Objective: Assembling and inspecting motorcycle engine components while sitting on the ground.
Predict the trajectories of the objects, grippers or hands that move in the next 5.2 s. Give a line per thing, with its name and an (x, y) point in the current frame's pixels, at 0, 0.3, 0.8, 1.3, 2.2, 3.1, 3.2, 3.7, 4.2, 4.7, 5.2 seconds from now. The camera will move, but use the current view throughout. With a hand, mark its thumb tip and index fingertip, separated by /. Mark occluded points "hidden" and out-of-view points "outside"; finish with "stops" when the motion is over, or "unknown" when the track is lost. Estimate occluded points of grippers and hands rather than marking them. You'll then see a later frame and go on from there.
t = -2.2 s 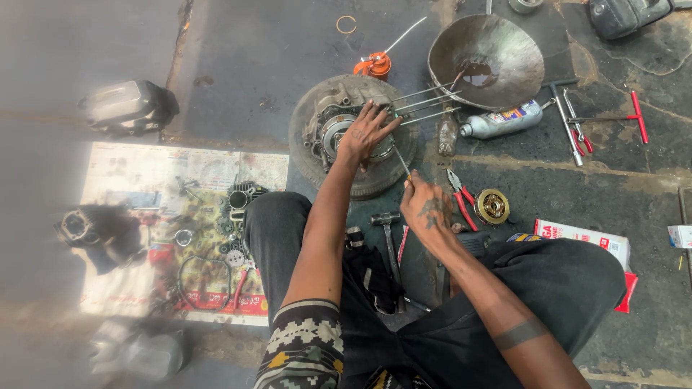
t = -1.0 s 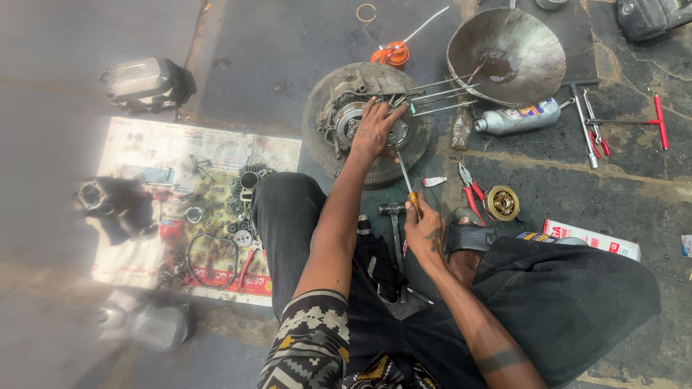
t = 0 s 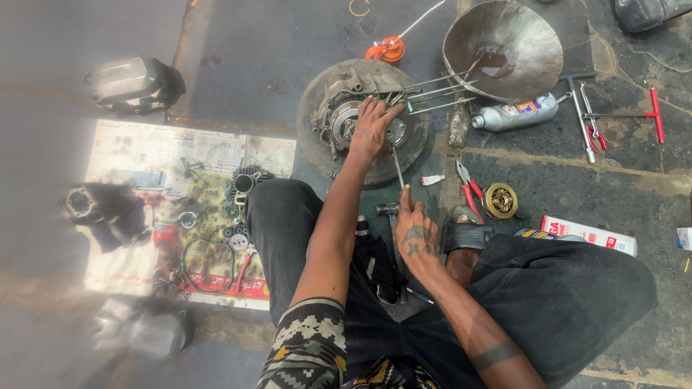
orange-handled screwdriver: (401, 180) (406, 179) (413, 177) (411, 178) (413, 173) (422, 171) (417, 177) (398, 169) (396, 165) stops
left hand: (390, 147)/(403, 105) (384, 155)/(405, 103) (380, 127)/(402, 102) (379, 130)/(401, 101) (384, 136)/(421, 111) (384, 155)/(402, 99) (383, 154)/(401, 98) (394, 152)/(399, 102) (389, 150)/(400, 99) (381, 148)/(398, 99) (383, 142)/(399, 98)
right hand: (401, 212)/(410, 186) (407, 209)/(411, 181) (417, 199)/(422, 182) (411, 193)/(420, 184) (415, 201)/(419, 181) (419, 193)/(428, 175) (417, 199)/(424, 181) (398, 194)/(405, 173) (402, 207)/(399, 173) (393, 195)/(399, 173) (391, 191)/(396, 169)

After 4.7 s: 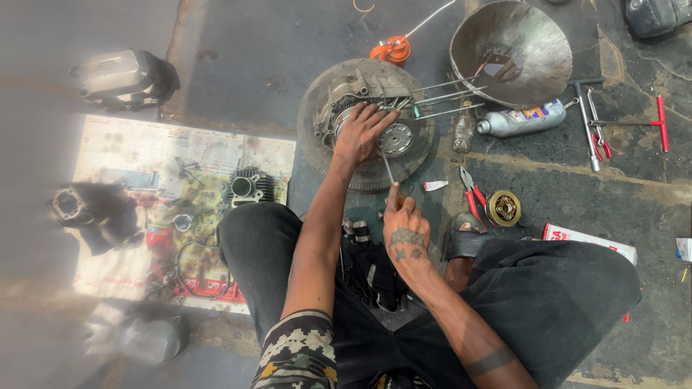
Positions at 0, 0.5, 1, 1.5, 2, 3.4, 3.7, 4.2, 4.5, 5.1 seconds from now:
orange-handled screwdriver: (391, 180) (390, 181) (380, 188) (386, 174) (399, 159) (407, 224) (402, 235) stops
engine crankcase with clutch and long studs: (365, 119) (368, 121) (358, 129) (359, 127) (366, 128) (374, 124) (374, 124) (363, 139) stops
left hand: (378, 158)/(397, 109) (380, 152)/(397, 109) (366, 172)/(414, 128) (366, 168)/(407, 121) (372, 155)/(412, 117) (388, 252)/(380, 221) (382, 198)/(376, 194) (317, 143)/(326, 161) (317, 143)/(337, 156) (315, 132)/(326, 150)
right hand: (388, 208)/(395, 186) (386, 206)/(392, 184) (397, 254)/(400, 244) (385, 242)/(404, 233) (372, 217)/(398, 221) (394, 244)/(394, 228) (398, 229)/(396, 216) (453, 116)/(441, 133) (445, 115)/(435, 126) (451, 125)/(443, 146)

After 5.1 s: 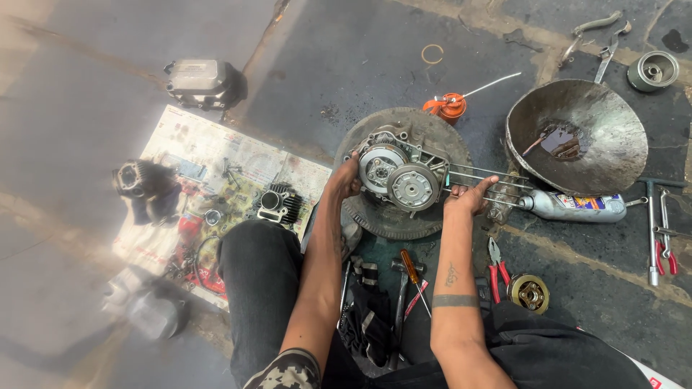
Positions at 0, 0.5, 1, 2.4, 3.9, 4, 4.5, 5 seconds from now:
engine crankcase with clutch and long studs: (398, 171) (398, 162) (392, 152) (396, 166) (393, 172) (395, 172) (395, 172) (389, 164)
left hand: (352, 150)/(359, 170) (362, 137)/(343, 145) (353, 121)/(354, 126) (339, 131)/(343, 140) (435, 131)/(443, 132) (438, 135)/(446, 136) (438, 140)/(448, 139) (440, 134)/(446, 131)
right hand: (499, 175)/(487, 194) (490, 169)/(472, 179) (482, 156)/(465, 174) (473, 146)/(473, 150) (430, 170)/(444, 160) (430, 169)/(441, 159) (441, 167)/(446, 159) (431, 153)/(440, 146)

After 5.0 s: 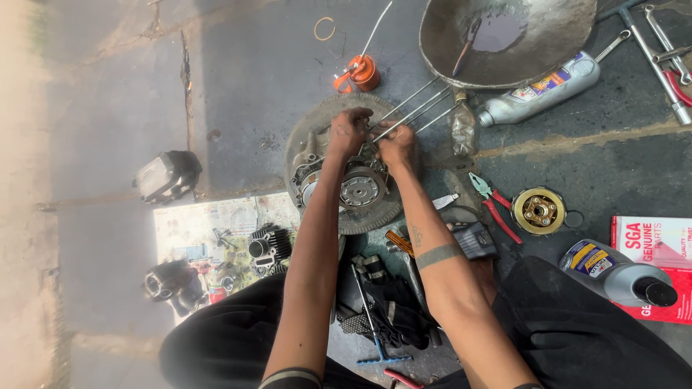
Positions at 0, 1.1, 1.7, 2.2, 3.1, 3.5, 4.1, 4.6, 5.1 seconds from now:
engine crankcase with clutch and long studs: (342, 169) (357, 170) (353, 168) (356, 145) (356, 145) (358, 155) (333, 157) (306, 196) (306, 196)
black work gloves: (389, 308) (389, 308) (389, 308) (408, 287) (407, 288) (407, 288) (407, 288) (418, 262) (419, 281)
left hand: (363, 118)/(369, 111) (351, 160)/(349, 154) (316, 180)/(312, 175) (409, 309)/(417, 282) (380, 240)/(377, 241) (346, 206)/(344, 202) (346, 201)/(332, 191) (404, 239)/(401, 239) (402, 259)/(399, 260)
right hand: (372, 136)/(380, 124) (397, 168)/(403, 141) (386, 172)/(399, 140) (394, 256)/(408, 248) (429, 172)/(426, 169) (432, 120)/(429, 112) (435, 104)/(433, 94) (411, 220)/(423, 229) (413, 262)/(413, 261)

